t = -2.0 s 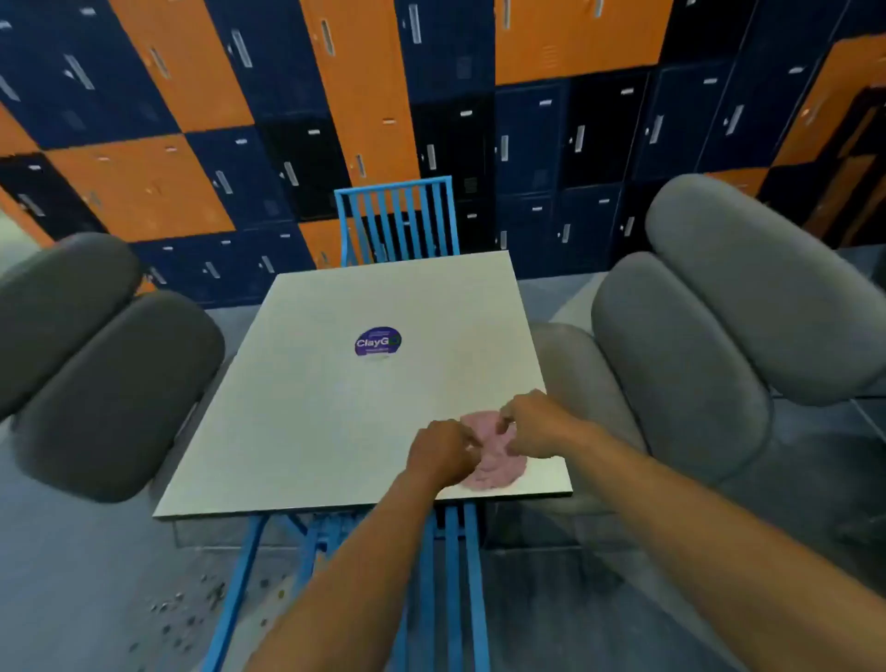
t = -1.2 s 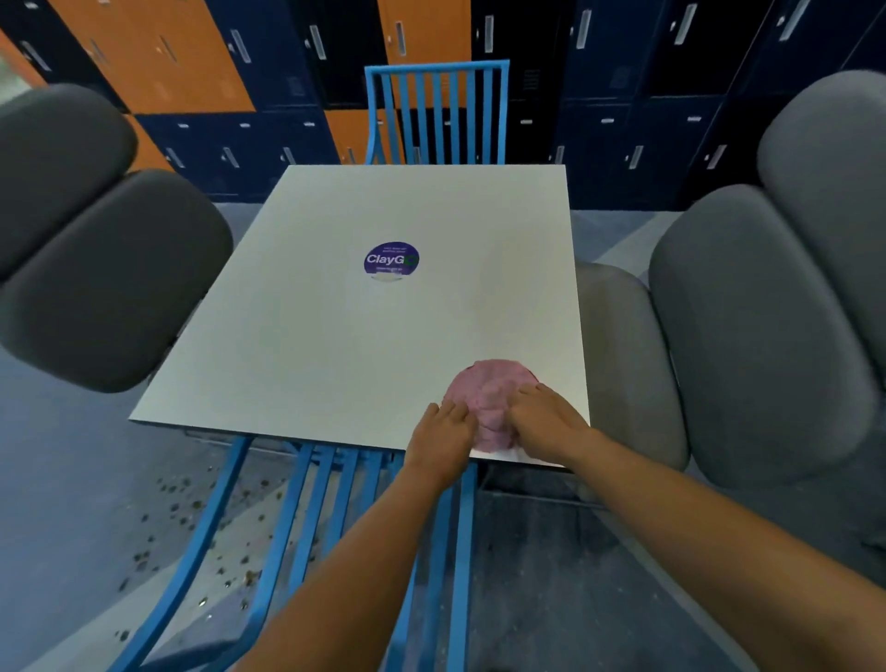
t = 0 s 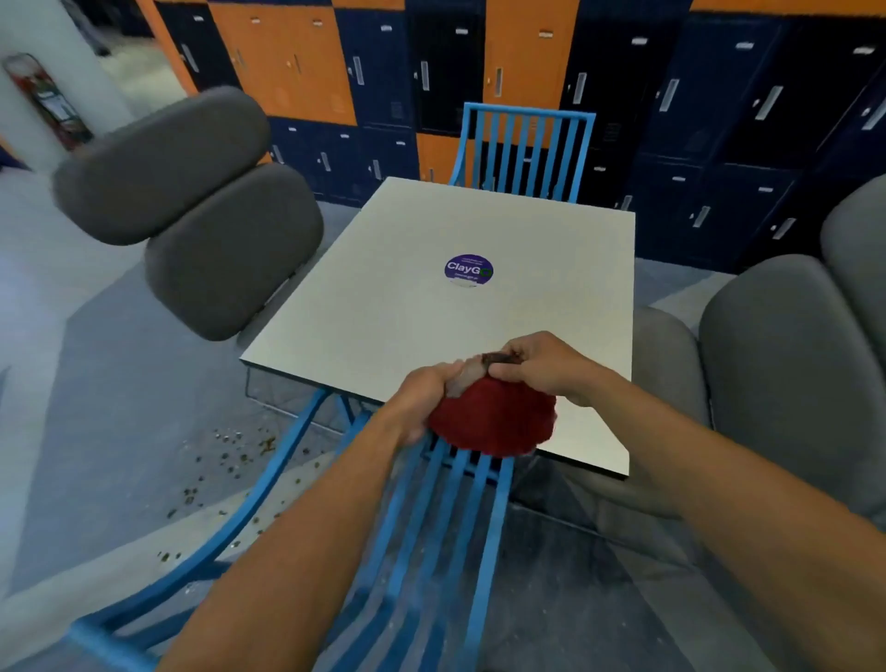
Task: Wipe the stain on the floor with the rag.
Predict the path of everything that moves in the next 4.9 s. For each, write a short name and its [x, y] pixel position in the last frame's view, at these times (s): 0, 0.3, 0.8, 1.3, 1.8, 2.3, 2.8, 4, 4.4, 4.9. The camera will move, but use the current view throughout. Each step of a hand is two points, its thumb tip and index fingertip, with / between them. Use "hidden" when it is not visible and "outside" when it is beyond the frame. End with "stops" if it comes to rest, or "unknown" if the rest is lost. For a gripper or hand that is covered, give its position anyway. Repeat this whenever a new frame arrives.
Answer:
round red and pink rag: [493, 410] [367, 440] outside outside outside [140, 563] [275, 569] [291, 578] [258, 608] [250, 598]
left hand: [469, 361]/[484, 376] [351, 411]/[355, 399] outside outside outside/[24, 572] [155, 540]/[164, 553] [266, 600]/[285, 582] [289, 605]/[307, 580] [251, 631]/[275, 617] [249, 618]/[269, 598]
right hand: [490, 370]/[497, 373] [358, 387]/[366, 389] outside outside outside/[2, 547] [154, 520]/[161, 532] [251, 554]/[252, 561] [269, 589]/[286, 576] [266, 587]/[277, 577] [258, 592]/[274, 581]

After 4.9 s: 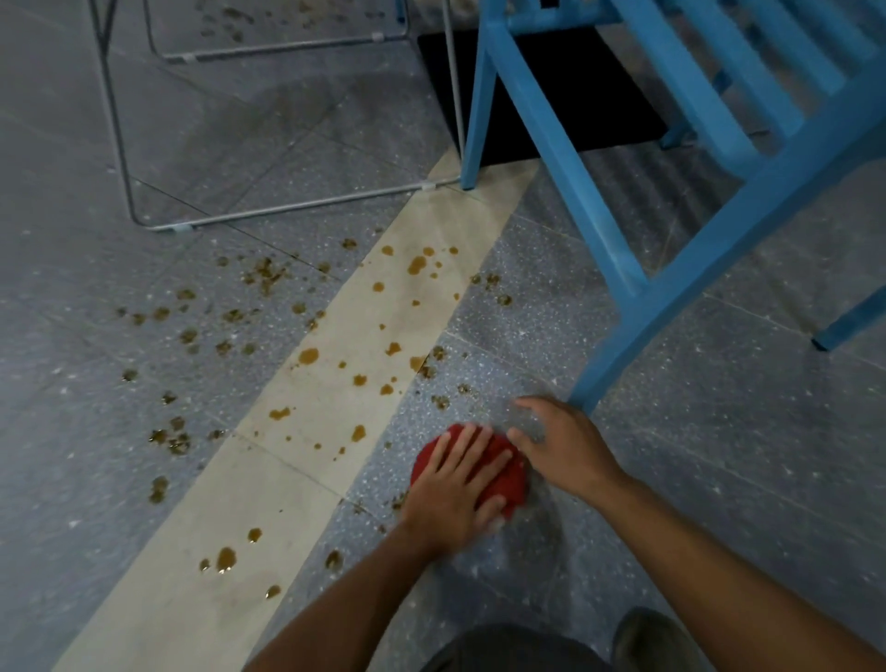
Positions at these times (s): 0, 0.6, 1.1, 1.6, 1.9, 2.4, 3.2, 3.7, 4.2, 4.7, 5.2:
round red and pink rag: [469, 472] [457, 493] [397, 514] [384, 542] [328, 556] [225, 567] [212, 609] [249, 623] [210, 625] [209, 579] [206, 547]
left hand: [501, 495]/[501, 448] [492, 509]/[480, 460] [437, 524]/[414, 475] [426, 557]/[402, 503] [370, 558]/[345, 510] [263, 545]/[218, 521] [258, 605]/[232, 557] [288, 632]/[273, 573] [255, 628]/[234, 570] [253, 580]/[236, 525] [253, 543]/[223, 495]
right hand: [512, 431]/[515, 401] [486, 433]/[490, 403] [426, 443]/[427, 411] [401, 458]/[397, 425] [380, 463]/[375, 432] [330, 484]/[326, 453] [286, 482]/[284, 449] [283, 480]/[278, 442] [229, 470]/[231, 430] [216, 455]/[220, 412] [244, 448]/[243, 413]

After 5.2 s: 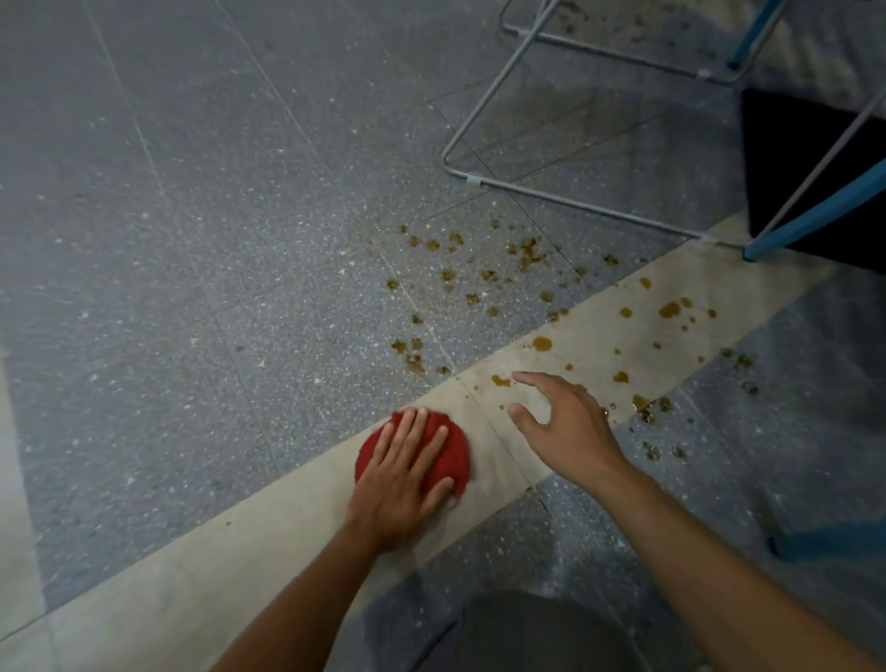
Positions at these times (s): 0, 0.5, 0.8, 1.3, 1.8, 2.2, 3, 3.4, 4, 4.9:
round red and pink rag: [413, 459] [432, 418] [404, 383] [447, 395] [479, 409] [500, 484] [576, 481] [515, 475] [595, 528] [669, 507]
left hand: [449, 479]/[440, 424] [466, 432]/[452, 385] [438, 380]/[407, 348] [477, 402]/[455, 362] [511, 421]/[489, 377] [523, 514]/[536, 464] [609, 501]/[594, 448] [549, 499]/[537, 445] [554, 484]/[541, 439] [580, 470]/[565, 423]
right hand: [514, 404]/[517, 372] [534, 399]/[539, 369] [566, 413]/[571, 383] [619, 441]/[626, 411] [654, 461]/[662, 431] [669, 480]/[677, 452] [669, 504]/[678, 475] [666, 484]/[674, 457] [553, 545]/[580, 499] [618, 494]/[675, 491]

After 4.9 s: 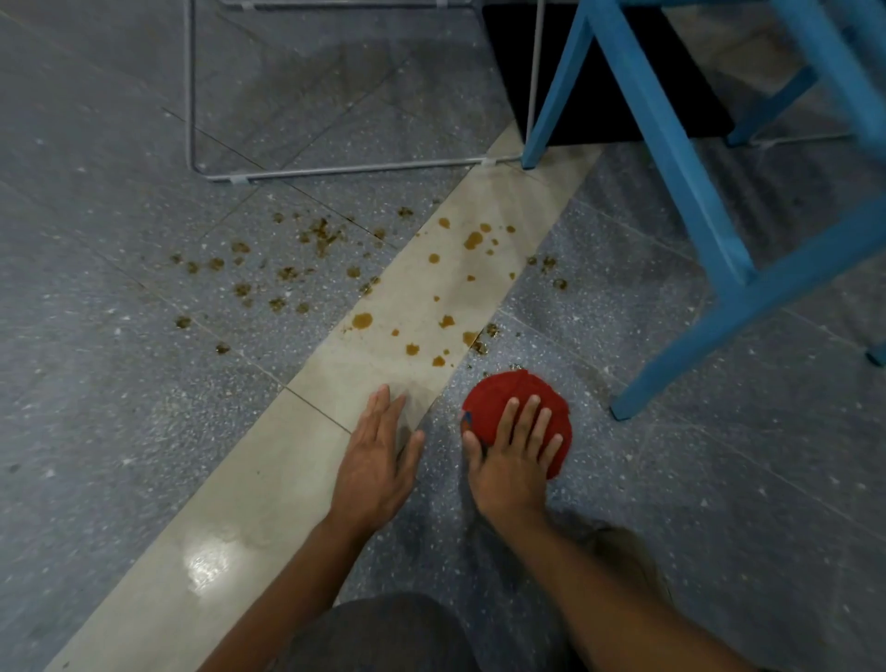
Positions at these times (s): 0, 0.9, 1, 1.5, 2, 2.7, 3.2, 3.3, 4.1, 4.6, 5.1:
round red and pink rag: [516, 423] [503, 400] [495, 405] [514, 400] [548, 280] [530, 287] [519, 299] [517, 300] [501, 239] [493, 256] [470, 257]
left hand: [418, 430]/[397, 390] [399, 428]/[370, 389] [413, 423]/[386, 380] [476, 325]/[452, 279] [467, 302]/[450, 263] [500, 286]/[481, 252] [546, 313]/[551, 284] [555, 325]/[559, 300] [535, 246]/[532, 220] [522, 267]/[528, 240] [499, 273]/[508, 249]
right hand: [469, 433]/[520, 404] [474, 412]/[493, 374] [471, 422]/[484, 381] [493, 417]/[511, 379] [525, 285]/[544, 263] [509, 295]/[523, 270] [575, 313]/[604, 293] [567, 313]/[597, 293] [519, 324]/[556, 258] stops

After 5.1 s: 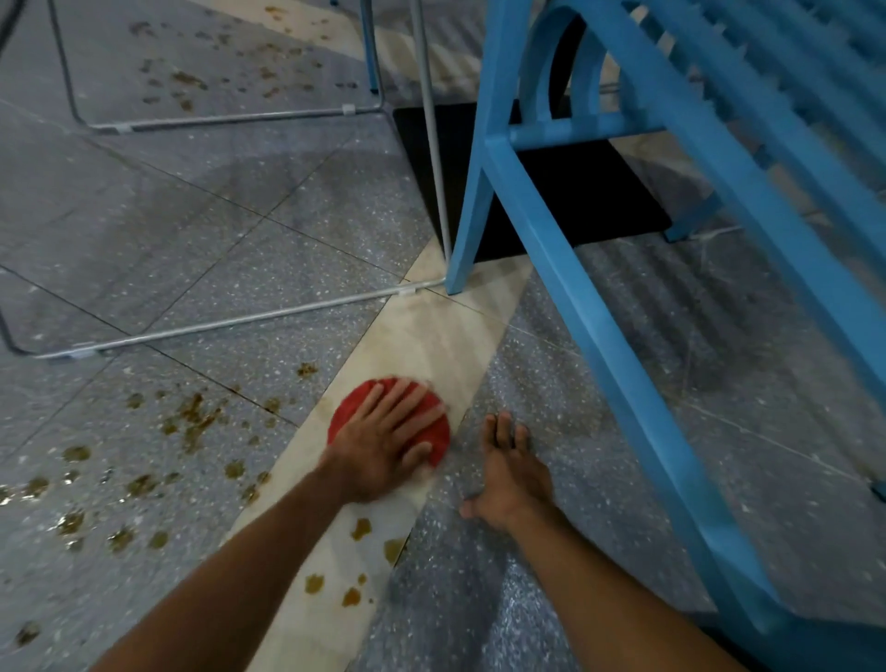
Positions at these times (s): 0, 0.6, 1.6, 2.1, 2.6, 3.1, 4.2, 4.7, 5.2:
round red and pink rag: [389, 425] [381, 388] [410, 503] [383, 575] [317, 632] [232, 601] [343, 599] [383, 562] [410, 501]
left hand: [426, 444]/[437, 405] [417, 400]/[419, 361] [450, 518]/[446, 466] [423, 594]/[431, 533] [361, 644]/[372, 578] [280, 588]/[254, 533] [385, 605]/[379, 541] [425, 576]/[413, 514] [450, 517]/[439, 461]
right hand: [458, 504]/[495, 409] [459, 503]/[494, 408] [464, 508]/[494, 412] [462, 506]/[495, 417] [394, 523]/[399, 444] [375, 519]/[379, 434] [349, 510]/[346, 463] [418, 531]/[426, 476] [467, 526]/[488, 462]

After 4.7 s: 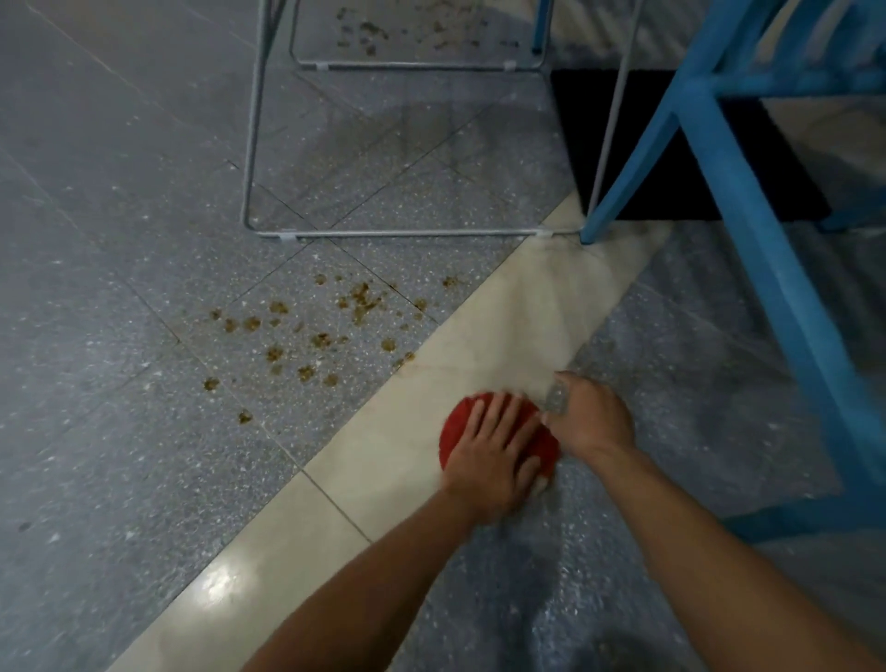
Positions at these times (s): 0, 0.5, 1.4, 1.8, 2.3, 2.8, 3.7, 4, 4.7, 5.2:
round red and pink rag: [498, 441] [528, 401] [442, 394] [322, 445] [260, 473] [238, 504] [222, 445] [242, 436] [183, 389] [181, 345]
left hand: [534, 458]/[528, 412] [562, 419]/[557, 377] [478, 392]/[460, 354] [356, 442]/[338, 402] [295, 470]/[280, 430] [278, 495]/[255, 454] [256, 458]/[252, 420] [276, 447]/[267, 408] [219, 390]/[199, 358] [216, 330]/[192, 308]
right hand: [541, 416]/[552, 378] [580, 427]/[605, 383] [523, 418]/[533, 373] [486, 411]/[489, 361] [408, 417]/[410, 365] [344, 361]/[330, 307] [299, 366]/[296, 320] [303, 355]/[303, 310] [297, 338]/[304, 288] [305, 309]/[323, 268]

